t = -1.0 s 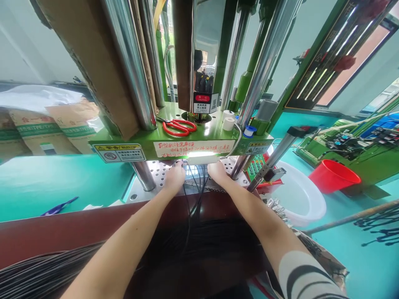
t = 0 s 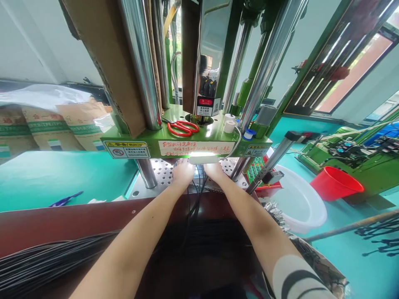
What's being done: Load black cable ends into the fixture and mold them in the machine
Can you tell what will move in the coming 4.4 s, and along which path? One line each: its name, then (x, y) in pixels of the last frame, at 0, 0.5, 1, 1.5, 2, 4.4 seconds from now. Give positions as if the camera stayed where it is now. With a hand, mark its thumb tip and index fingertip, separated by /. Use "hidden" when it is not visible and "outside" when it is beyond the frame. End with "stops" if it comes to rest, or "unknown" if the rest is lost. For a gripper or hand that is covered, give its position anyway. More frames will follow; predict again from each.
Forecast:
bunch of black cables: (197, 199) (197, 200) (197, 199) (197, 197) (196, 200) (200, 207)

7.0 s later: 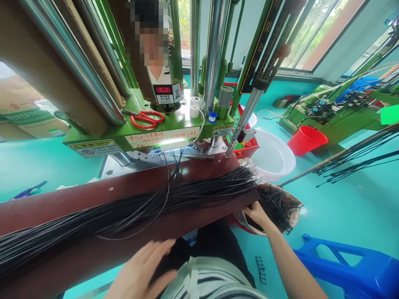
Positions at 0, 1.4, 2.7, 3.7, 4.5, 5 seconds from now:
bunch of black cables: hidden (205, 166) (227, 189) (220, 218) (189, 227) (200, 236)
metal fixture bar: (198, 157) hidden hidden hidden (199, 163) (216, 172)
right hand: (242, 205)/(241, 199) (221, 185)/(212, 182) (251, 164)/(239, 160) (209, 197)/(192, 182) (210, 171)/(208, 172) (228, 184)/(219, 179)

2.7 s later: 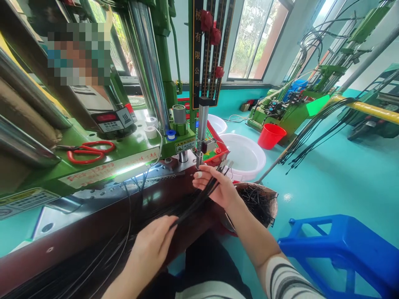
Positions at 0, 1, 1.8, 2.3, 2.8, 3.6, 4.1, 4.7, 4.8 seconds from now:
bunch of black cables: (194, 205) (189, 239) (158, 263) (174, 267) (173, 271) (174, 270) (176, 271) stops
metal fixture bar: hidden hidden (171, 181) (190, 186) (181, 189) (180, 191) (186, 189) stops
left hand: (173, 231)/(176, 224) (191, 210)/(199, 216) (155, 211)/(158, 216) (192, 212)/(190, 219) (192, 213)/(189, 218) (188, 210)/(182, 217) (176, 205)/(173, 214) (183, 207)/(185, 216) (183, 207)/(185, 216)
right hand: (211, 173)/(200, 172) (173, 220)/(154, 209) (180, 189)/(179, 190) (198, 198)/(191, 194) (193, 205)/(187, 197) (193, 208)/(187, 198) (196, 203)/(190, 197) stops

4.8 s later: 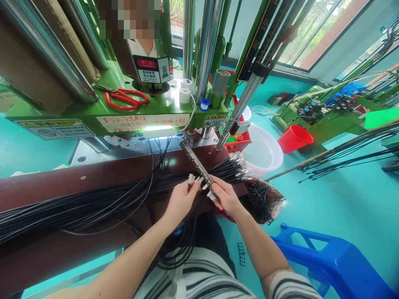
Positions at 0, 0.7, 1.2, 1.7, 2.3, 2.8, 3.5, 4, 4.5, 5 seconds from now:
bunch of black cables: (186, 233) (183, 233) (183, 231) (181, 231) (182, 228) (180, 229) (179, 229) (185, 222) (192, 197) (193, 189)
metal fixture bar: (199, 166) (194, 169) (193, 170) (194, 170) (193, 171) (194, 170) (187, 175) (197, 171) (181, 164) (181, 162)
left hand: (200, 182)/(199, 190) (198, 181)/(196, 190) (195, 177)/(189, 190) (180, 170)/(185, 175) (186, 173)/(182, 180) (169, 166)/(167, 182) (179, 171)/(173, 185) (178, 184)/(175, 170) (165, 194)/(171, 189) (156, 152)/(153, 157)
right hand: (212, 184)/(205, 176) (209, 186)/(202, 177) (210, 186)/(202, 178) (211, 186)/(203, 178) (210, 186)/(202, 179) (211, 187)/(203, 179) (206, 193)/(198, 182) (214, 186)/(209, 177) (200, 160)/(192, 162) (197, 148)/(191, 149)

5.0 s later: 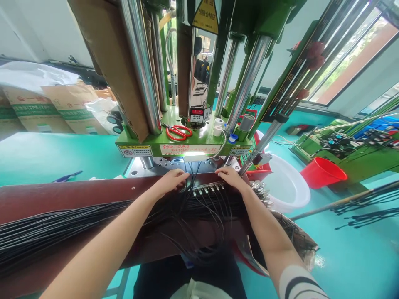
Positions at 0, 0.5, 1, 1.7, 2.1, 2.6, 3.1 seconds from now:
left hand: (190, 173)/(186, 177) (200, 164)/(201, 165) (200, 167)/(201, 166) (199, 168)/(200, 167) (199, 167)/(199, 165) stops
right hand: (220, 173)/(214, 173) (220, 176)/(213, 177) (219, 177)/(213, 177) (218, 177)/(213, 177) (218, 177)/(213, 178) (209, 151)/(206, 145) (191, 138)/(192, 135)

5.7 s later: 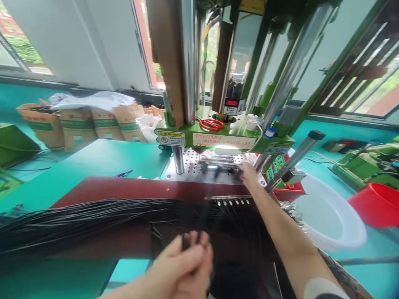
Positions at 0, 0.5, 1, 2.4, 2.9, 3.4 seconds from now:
bunch of black cables: (199, 228) (136, 165) (157, 168) (170, 168) stops
bunch of black cables: (240, 228) (240, 228) (236, 228) (231, 180) (223, 180) (222, 184)
left hand: (196, 238)/(196, 258) (130, 149)/(129, 151) (151, 161)/(150, 166) (233, 174)/(236, 175) (227, 168)/(230, 170) (211, 161)/(209, 158)

